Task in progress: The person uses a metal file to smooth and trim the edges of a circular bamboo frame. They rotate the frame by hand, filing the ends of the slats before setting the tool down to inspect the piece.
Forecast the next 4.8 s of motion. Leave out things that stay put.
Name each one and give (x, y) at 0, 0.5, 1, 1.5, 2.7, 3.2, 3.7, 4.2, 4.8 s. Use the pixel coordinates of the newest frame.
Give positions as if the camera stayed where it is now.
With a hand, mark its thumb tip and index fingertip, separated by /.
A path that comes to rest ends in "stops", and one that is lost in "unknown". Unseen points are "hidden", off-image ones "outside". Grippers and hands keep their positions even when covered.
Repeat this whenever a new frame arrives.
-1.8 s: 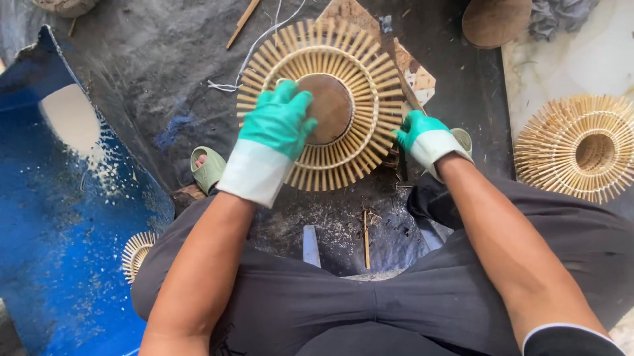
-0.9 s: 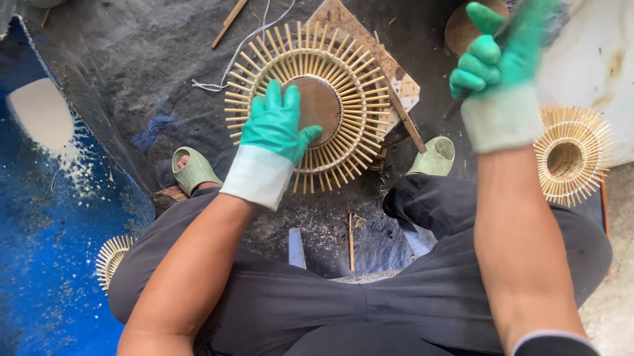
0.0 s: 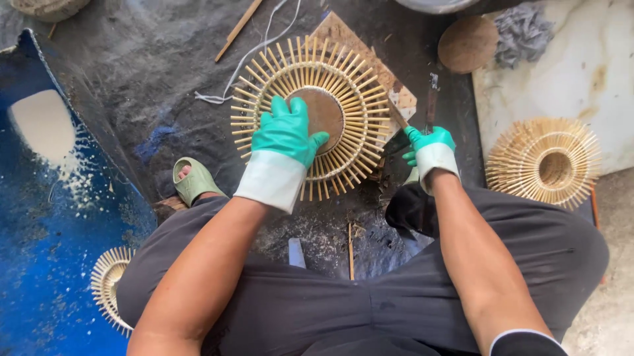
round spoked bamboo frame: (311, 119) (324, 131) (306, 119) (309, 115) (310, 114) (309, 113) (310, 114) stops
long dark metal file: (431, 124) (463, 108) (422, 111) (417, 108) (428, 94) (415, 106) (419, 106) stops
flat wooden stick: (398, 116) (406, 130) (390, 126) (387, 119) (399, 109) (390, 119) (392, 120) (392, 128) (393, 120)
turntable with round wooden hub: (313, 120) (341, 143) (310, 121) (313, 117) (313, 115) (310, 112) (311, 114) stops
left hand: (325, 140)/(293, 103) (365, 110)/(359, 91) (324, 151)/(308, 96) (328, 149)/(312, 92) (328, 152)/(314, 97) (322, 150)/(319, 99) (325, 152)/(319, 98) (319, 152)/(321, 101) (327, 151)/(323, 94)
right hand: (410, 128)/(415, 137) (432, 124)/(435, 121) (401, 125)/(410, 125) (396, 120)/(404, 120) (408, 108)/(415, 109) (396, 120)/(407, 117) (399, 116)/(404, 118) (400, 124)/(409, 123) (400, 118)/(408, 118)

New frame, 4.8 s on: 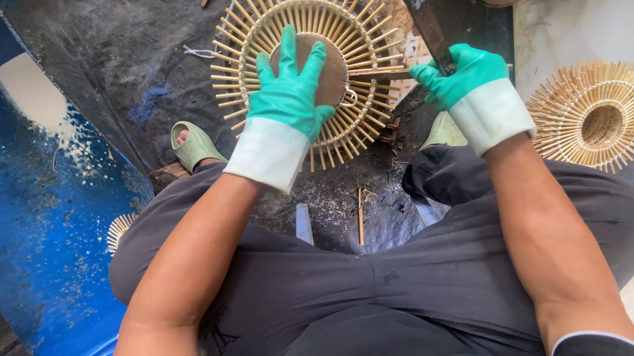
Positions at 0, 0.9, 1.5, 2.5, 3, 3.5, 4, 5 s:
long dark metal file: (442, 54) (442, 49) (426, 226) (398, 228) (409, 222) (463, 70) (442, 61) (439, 40)
flat wooden stick: (404, 73) (405, 69) (422, 150) (410, 163) (410, 152) (423, 76) (410, 68) (408, 46)
left hand: (328, 115)/(321, 45) (325, 120)/(323, 44) (337, 105)/(307, 33) (327, 112)/(318, 34) (326, 113)/(334, 54) (329, 114)/(319, 44) (319, 121)/(325, 55) (323, 114)/(325, 52)
right hand: (414, 71)/(425, 71) (414, 67)/(424, 69) (430, 153)/(383, 167) (402, 163)/(356, 169) (411, 147)/(364, 155) (432, 57)/(454, 57) (410, 51)/(439, 49) (406, 32)/(437, 29)

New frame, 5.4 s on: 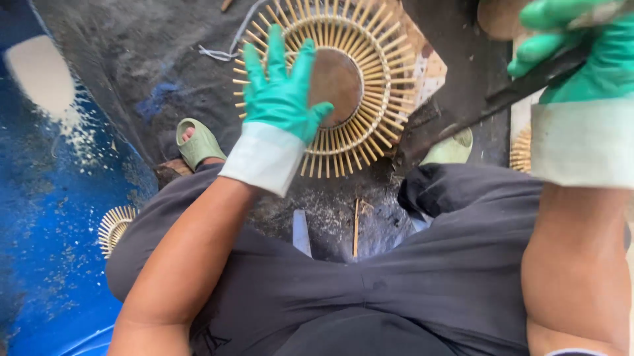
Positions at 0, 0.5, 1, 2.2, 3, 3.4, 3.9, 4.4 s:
round spoked bamboo frame: (325, 86) (327, 91) (300, 116) (300, 136) (303, 123) (303, 125) (299, 123) (301, 120)
long dark metal file: (540, 79) (435, 105) (375, 144) (509, 151) (420, 233) (407, 226) (406, 222) (404, 217)
flat wooden stick: (599, 15) hidden hidden (392, 184) stops
turntable with round wooden hub: (327, 87) (327, 87) (327, 87) (304, 114) (311, 99) (314, 102) (314, 98) (317, 96)
left hand: (326, 111)/(311, 44) (248, 89)/(240, 87) (236, 112)/(266, 100) (309, 153)/(300, 123) (319, 157)/(321, 94) (314, 162)/(325, 99) (319, 152)/(327, 109) (309, 145)/(319, 107)
right hand: outside/(502, 37) (444, 57)/(424, 76) (350, 95)/(347, 105) (559, 117)/(510, 102) (427, 205)/(417, 177) (410, 196)/(405, 173) (404, 191)/(397, 169) (408, 187)/(400, 169)

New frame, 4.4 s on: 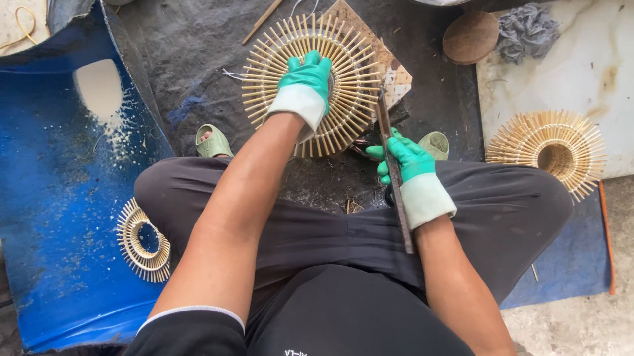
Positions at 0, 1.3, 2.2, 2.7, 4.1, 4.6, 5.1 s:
turntable with round wooden hub: (326, 85) (327, 82) (328, 80) (329, 79) (333, 77) stops
left hand: (318, 105)/(327, 76) (320, 99)/(334, 74) (319, 103)/(327, 69) (322, 101)/(331, 75) (326, 101)/(335, 70) (319, 92)/(334, 65) (322, 93)/(334, 64)

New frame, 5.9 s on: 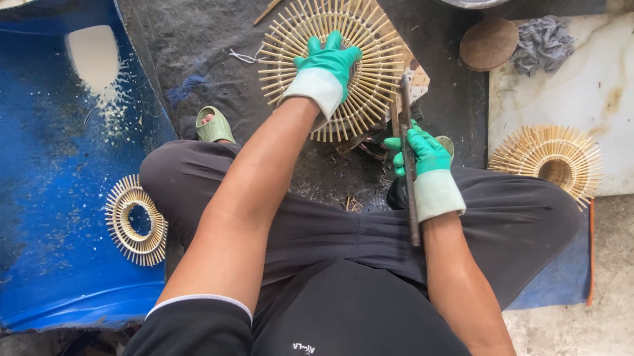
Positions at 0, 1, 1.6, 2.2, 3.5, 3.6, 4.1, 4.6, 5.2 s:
long dark metal file: (409, 161) (411, 159) (412, 157) (412, 156) (410, 158) (413, 154) (413, 162) (401, 188) (478, 28)
left hand: (338, 85)/(357, 61) (344, 90)/(358, 59) (344, 95)/(356, 62) (345, 93)/(356, 60) (345, 98)/(356, 57) (347, 99)/(357, 60) (340, 101)/(356, 62) (350, 95)/(354, 53) (293, 87)/(284, 81)
right hand: (411, 132)/(401, 127) (414, 131)/(407, 121) (413, 130)/(405, 123) (420, 128)/(412, 125) (415, 127)/(408, 123) (414, 126)/(407, 122) (412, 128)/(404, 124) (404, 151)/(396, 150) (428, 49)/(438, 30)

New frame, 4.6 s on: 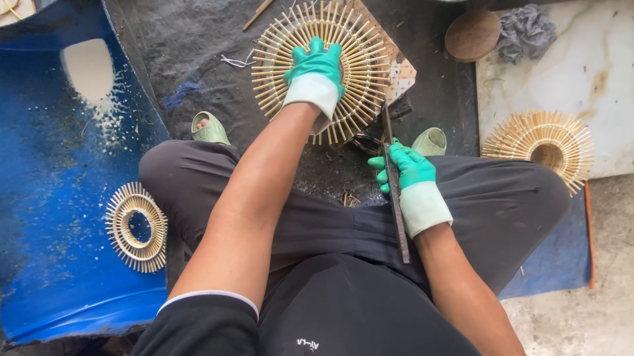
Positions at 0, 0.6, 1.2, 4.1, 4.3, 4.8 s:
round spoked bamboo frame: (138, 227) (138, 227) (138, 227) (18, 205) (108, 68) (381, 24)
long dark metal file: (394, 183) (449, 23) (402, 4) hidden hidden (454, 93)
turntable with round wooden hub: (338, 72) (331, 107) stops
left hand: (338, 95)/(340, 54) (285, 91)/(276, 86) (284, 86)/(279, 80) (110, 208)/(40, 197) (195, 155)/(135, 80) (434, 77)/(391, 37)
right hand: (395, 146)/(387, 146) (404, 46)/(412, 27) outside unknown

